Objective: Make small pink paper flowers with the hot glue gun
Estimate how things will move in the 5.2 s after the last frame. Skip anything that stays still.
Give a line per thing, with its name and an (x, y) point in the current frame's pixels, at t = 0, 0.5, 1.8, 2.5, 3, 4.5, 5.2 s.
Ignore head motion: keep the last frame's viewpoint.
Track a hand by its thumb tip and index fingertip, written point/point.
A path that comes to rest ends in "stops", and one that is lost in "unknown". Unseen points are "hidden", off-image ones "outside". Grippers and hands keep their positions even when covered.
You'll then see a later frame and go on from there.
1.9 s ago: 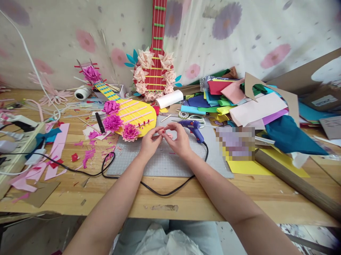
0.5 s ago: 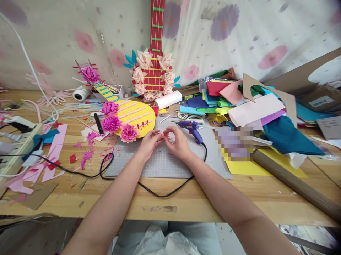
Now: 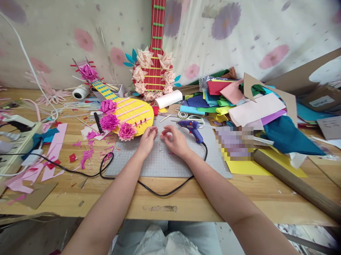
left hand: (155, 130)/(156, 128) (153, 133)/(156, 128) (161, 136)/(160, 131) (162, 133)/(157, 130) (160, 136)/(157, 132) (165, 142)/(164, 135) (163, 131)/(162, 134)
right hand: (165, 137)/(162, 129) (168, 137)/(165, 128) (162, 136)/(165, 129) (163, 135)/(161, 128) (174, 134)/(172, 126) stops

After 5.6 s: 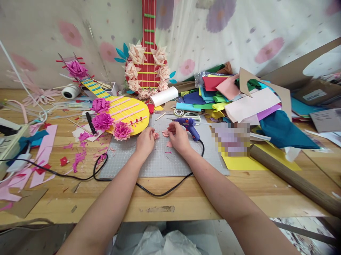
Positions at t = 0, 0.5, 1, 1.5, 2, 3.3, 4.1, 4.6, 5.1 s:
pink paper petal: (166, 134) (165, 134) (166, 135) (164, 132) (162, 128) (166, 134) stops
left hand: (152, 133)/(156, 133) (156, 136)/(159, 129) (159, 141)/(161, 132) (152, 138)/(151, 130) (159, 134)/(153, 126) (158, 135)/(154, 127) (154, 136)/(155, 126) (122, 121)/(120, 116) (137, 126)/(136, 122)
right hand: (171, 134)/(168, 126) (169, 134)/(167, 127) (169, 135)/(166, 126) (157, 136)/(154, 124) (160, 126)/(166, 119) (169, 133)/(168, 126) (168, 133)/(167, 125) (157, 134)/(155, 126) (161, 133)/(160, 122)

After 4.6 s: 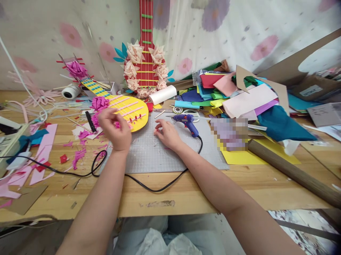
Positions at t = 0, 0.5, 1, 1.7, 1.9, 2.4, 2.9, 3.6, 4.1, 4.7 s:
small curled pink paper petal: hidden hidden (151, 127) (164, 131) (164, 131) (162, 132) (149, 125) (155, 129) (157, 130) (161, 132)
left hand: (121, 117)/(119, 112) (136, 121)/(135, 117) (152, 126)/(152, 125) (165, 131)/(162, 131) (165, 131)/(162, 132) (162, 129)/(160, 131) (152, 125)/(149, 123) (156, 130)/(153, 128) (157, 130)/(156, 129) (162, 128)/(161, 131)
right hand: (156, 131)/(154, 123) (160, 130)/(159, 119) (170, 130)/(170, 124) (165, 130)/(169, 125) (165, 131)/(167, 127) (163, 134)/(166, 128) (173, 131)/(171, 126) (169, 134)/(164, 128) (169, 128)/(173, 121) (162, 133)/(167, 125)

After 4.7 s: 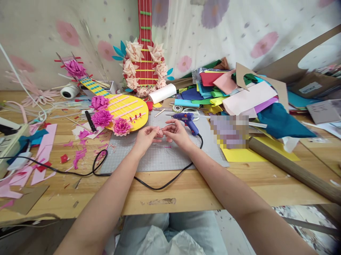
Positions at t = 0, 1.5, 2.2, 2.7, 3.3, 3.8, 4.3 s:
left hand: (162, 127)/(161, 130) (136, 121)/(139, 128) (165, 129)/(163, 134) (164, 133)/(165, 133) (163, 133)/(160, 132) (165, 132)/(163, 133) (164, 134)/(165, 133)
right hand: (162, 132)/(167, 123) (170, 130)/(166, 130) (166, 134)/(162, 134) (164, 131)/(168, 124) (166, 130)/(169, 126) stops

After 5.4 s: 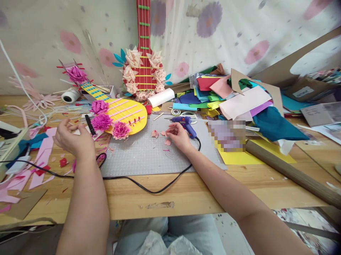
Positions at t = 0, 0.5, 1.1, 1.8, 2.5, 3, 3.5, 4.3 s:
blue hot glue gun: (185, 123) (185, 123) (185, 123) (185, 123) (185, 123) (185, 123) (182, 126) (176, 130)
small curled pink paper petal: (167, 132) (164, 131) (161, 132) (160, 135) (163, 134) (160, 134) (151, 134) (151, 134)

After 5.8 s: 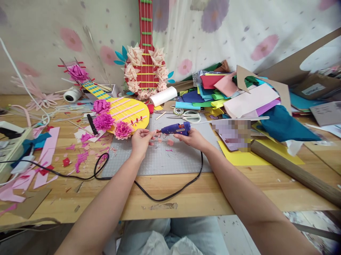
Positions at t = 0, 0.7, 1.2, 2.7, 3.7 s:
blue hot glue gun: (180, 129) (191, 121) stops
left hand: (157, 130)/(148, 131) (152, 129)/(146, 127) (152, 128)/(146, 125) (156, 133)/(161, 126) (151, 140)/(159, 123)
right hand: (173, 135)/(177, 137) (184, 125)/(189, 126) (164, 136)/(168, 130) (160, 136)/(162, 128) (160, 134)/(162, 126)

